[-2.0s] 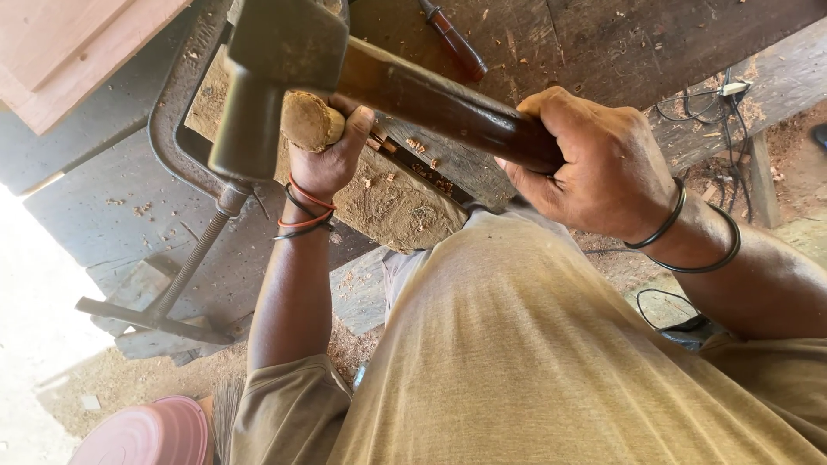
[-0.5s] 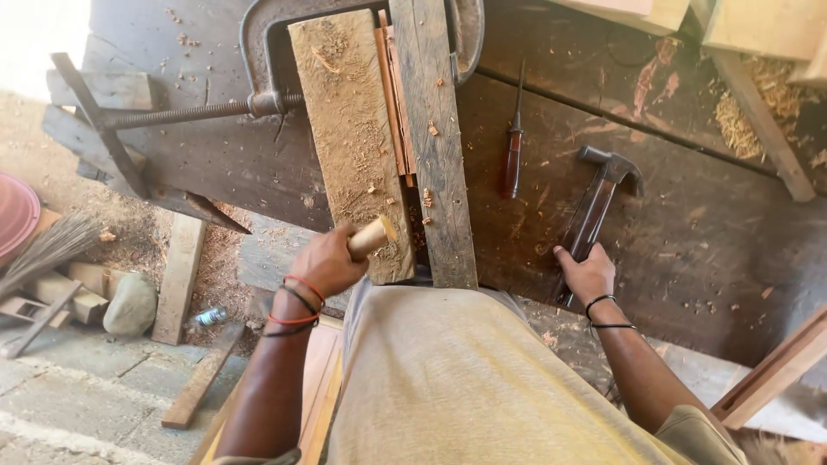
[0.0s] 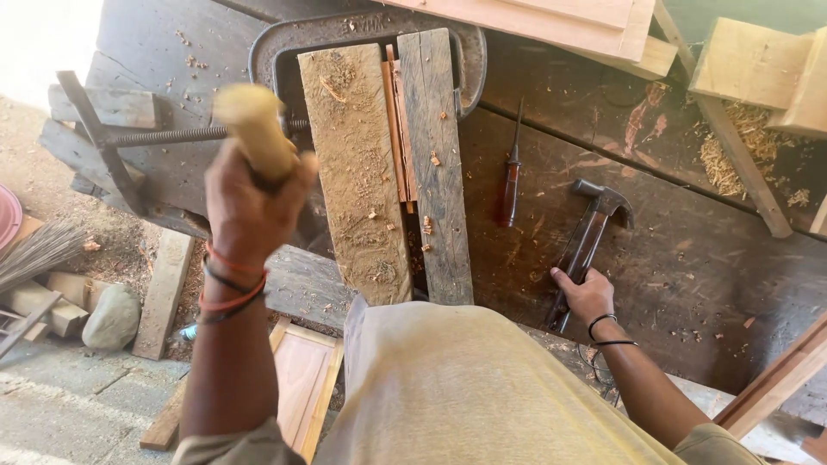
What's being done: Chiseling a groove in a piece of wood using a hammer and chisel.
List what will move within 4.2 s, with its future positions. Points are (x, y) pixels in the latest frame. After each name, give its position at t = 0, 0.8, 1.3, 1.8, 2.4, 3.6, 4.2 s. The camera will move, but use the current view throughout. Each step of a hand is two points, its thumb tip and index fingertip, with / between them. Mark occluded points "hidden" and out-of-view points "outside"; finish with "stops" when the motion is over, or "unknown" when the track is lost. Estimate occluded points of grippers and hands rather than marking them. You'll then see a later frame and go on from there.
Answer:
claw hammer with dark wooden handle: (585, 248) (597, 193) (616, 163) (622, 153) stops
chisel with yellow wooden handle: (269, 155) (227, 113) (233, 123) (239, 128) (244, 112) (245, 103) (252, 99)
left hand: (309, 162)/(287, 150) (250, 78)/(244, 90) (240, 92)/(237, 101) (248, 87)/(248, 100) (252, 71)/(252, 85) (253, 61)/(252, 73) (260, 57)/(257, 70)
right hand: (554, 273)/(565, 279) (570, 221)/(584, 225) (591, 195)/(605, 198) (595, 184)/(606, 187) stops

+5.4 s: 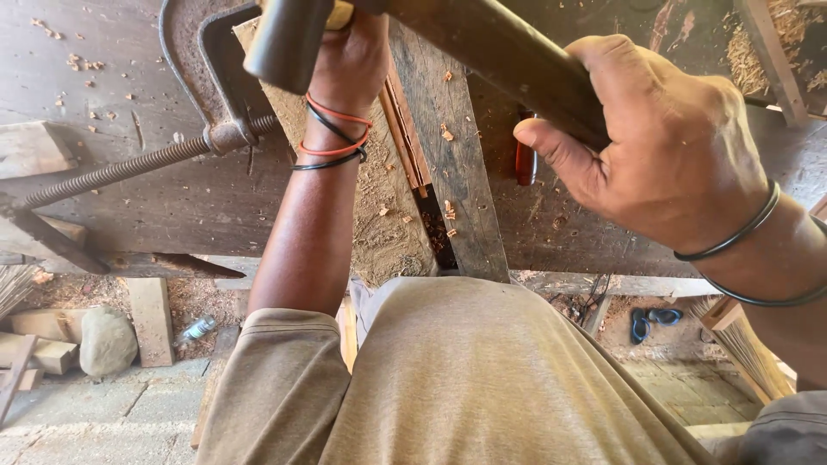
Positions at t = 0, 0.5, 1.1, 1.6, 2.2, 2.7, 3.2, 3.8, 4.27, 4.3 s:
claw hammer with dark wooden handle: (472, 36) (521, 40) (551, 34) (575, 10) outside outside outside (632, 26) (623, 36) (623, 37)
chisel with yellow wooden handle: (339, 15) (345, 10) (353, 3) outside hidden hidden (357, 10) (343, 15) (327, 49) (325, 51)
left hand: outside/(383, 3) outside/(383, 3) outside/(402, 13) outside/(407, 2) outside outside/(396, 4) (404, 9)/(389, 16) (392, 1)/(386, 3) (380, 49)/(362, 54) (378, 51)/(360, 57)
right hand: (522, 127)/(579, 63) (555, 123)/(606, 77) (553, 95)/(609, 49) (597, 84)/(634, 46) (591, 70)/(640, 53) (598, 61)/(654, 53) (562, 88)/(618, 67) (608, 133)/(669, 116) (600, 143)/(665, 129) (598, 144)/(665, 128)

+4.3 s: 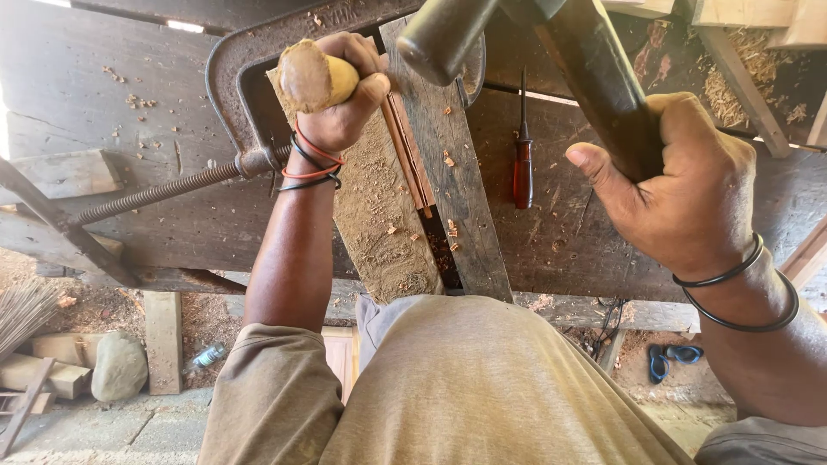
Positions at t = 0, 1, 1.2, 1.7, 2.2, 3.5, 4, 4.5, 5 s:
claw hammer with dark wooden handle: (592, 62) (451, 93) (438, 91) (442, 87) (449, 89) (546, 83) (533, 83) (515, 83) (469, 76)
chisel with yellow wooden handle: (339, 79) hidden hidden (358, 71) (362, 71) (337, 87) (336, 86) (339, 36) (354, 58)
left hand: (384, 79)/(368, 84) (397, 68)/(391, 49) (402, 69)/(391, 55) (395, 67)/(398, 60) (402, 62)/(402, 58) (377, 84)/(366, 90) (388, 80)/(372, 85) (391, 46)/(379, 34) (382, 46)/(375, 33)
right hand: (577, 154)/(637, 140) (498, 168)/(546, 120) (490, 163)/(530, 108) (489, 158)/(531, 108) (489, 159)/(531, 117) (556, 173)/(602, 131) (549, 173)/(599, 132) (538, 172)/(586, 129) (508, 163)/(555, 114)

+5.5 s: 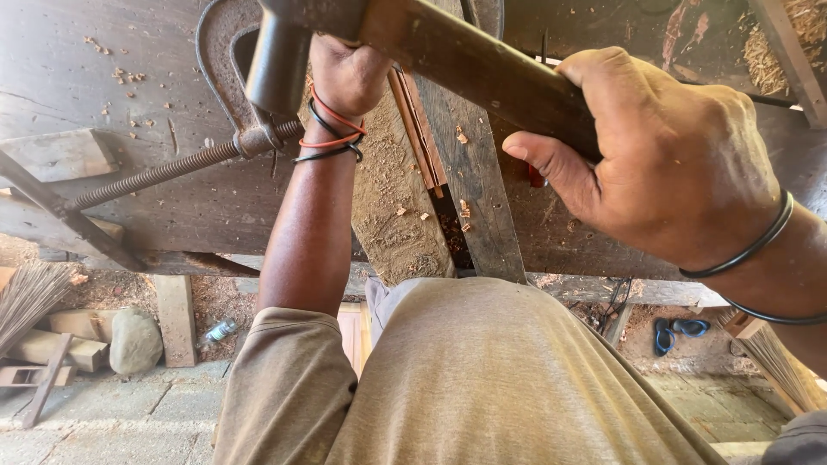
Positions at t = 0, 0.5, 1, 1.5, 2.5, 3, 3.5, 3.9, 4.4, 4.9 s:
claw hammer with dark wooden handle: (452, 58) (442, 58) (448, 60) (476, 68) (591, 76) (574, 81) (467, 100) (468, 81) (461, 97) (495, 83)
chisel with yellow wooden handle: hidden hidden hidden (373, 48) (346, 77) (347, 72) hidden hidden hidden hidden
left hand: (398, 30)/(400, 17) (399, 31)/(398, 23) (403, 29)/(407, 28) (417, 49)/(413, 41) (392, 78)/(375, 81) (393, 70)/(379, 72) (420, 54)/(415, 47) (424, 50)/(415, 20) (414, 52)/(410, 27) (426, 49)/(420, 26)
right hand: (512, 146)/(569, 76) (510, 143)/(561, 72) (513, 144)/(573, 84) (520, 156)/(566, 110) (601, 176)/(648, 140) (588, 180)/(636, 139) (523, 183)/(571, 130) (533, 192)/(594, 135) (525, 192)/(579, 141) (529, 190)/(586, 138)

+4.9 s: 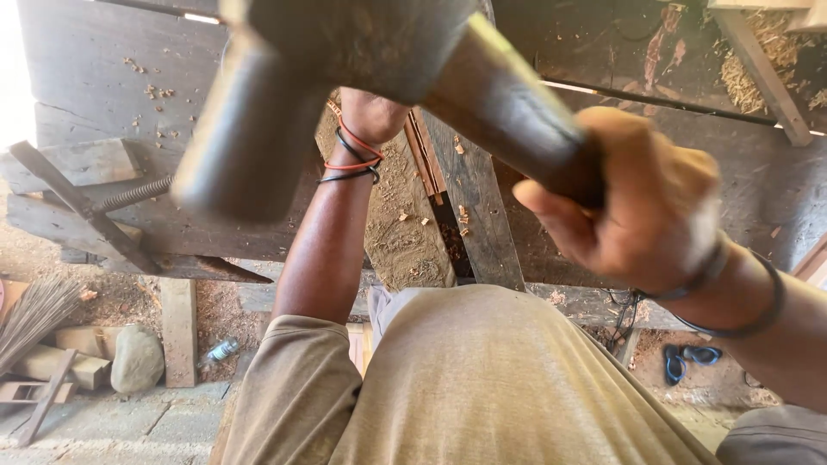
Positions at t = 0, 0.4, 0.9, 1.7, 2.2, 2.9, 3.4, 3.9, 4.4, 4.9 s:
claw hammer with dark wooden handle: (478, 88) (480, 82) (532, 89) (554, 87) (542, 89) (509, 86) (453, 89) (457, 91) (542, 86) (602, 105)
chisel with yellow wooden handle: hidden (381, 75) (319, 90) (369, 74) (363, 69) (378, 69) (355, 79) (365, 78) (308, 76) (354, 68)
left hand: (422, 69)/(418, 49) (422, 78)/(424, 69) (367, 84)/(357, 85) (416, 71)/(400, 75) (417, 67)/(400, 72) (409, 71)/(402, 63) (406, 69)/(409, 54) (410, 68)/(410, 63) (352, 67)/(343, 76) (394, 69)/(382, 72)
right hand: (512, 181)/(560, 134) (507, 168)/(552, 132) (548, 176)/(580, 145) (565, 183)/(606, 149) (559, 184)/(599, 147) (534, 184)/(578, 139) (504, 178)/(549, 131) (498, 160)/(543, 122) (551, 172)/(580, 146) (597, 187)/(628, 171)

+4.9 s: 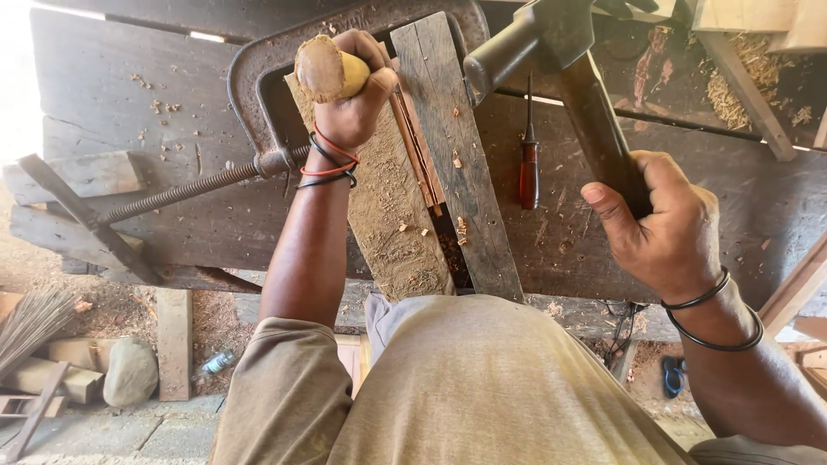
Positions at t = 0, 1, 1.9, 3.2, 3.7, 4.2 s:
claw hammer with dark wooden handle: (588, 110) (449, 99) (444, 105) (544, 65) (540, 68) (448, 82)
chisel with yellow wooden handle: (349, 74) hidden hidden (340, 57) (345, 52) hidden
left hand: (388, 74)/(376, 78) (410, 66)/(409, 56) (405, 76)/(406, 71) (380, 57)/(367, 59) (387, 50)/(377, 51) (412, 55)/(414, 54)
right hand: (584, 189)/(615, 174) (487, 165)/(529, 129) (482, 163)/(521, 127) (560, 164)/(603, 135) (553, 166)/(594, 128) (490, 154)/(531, 112)

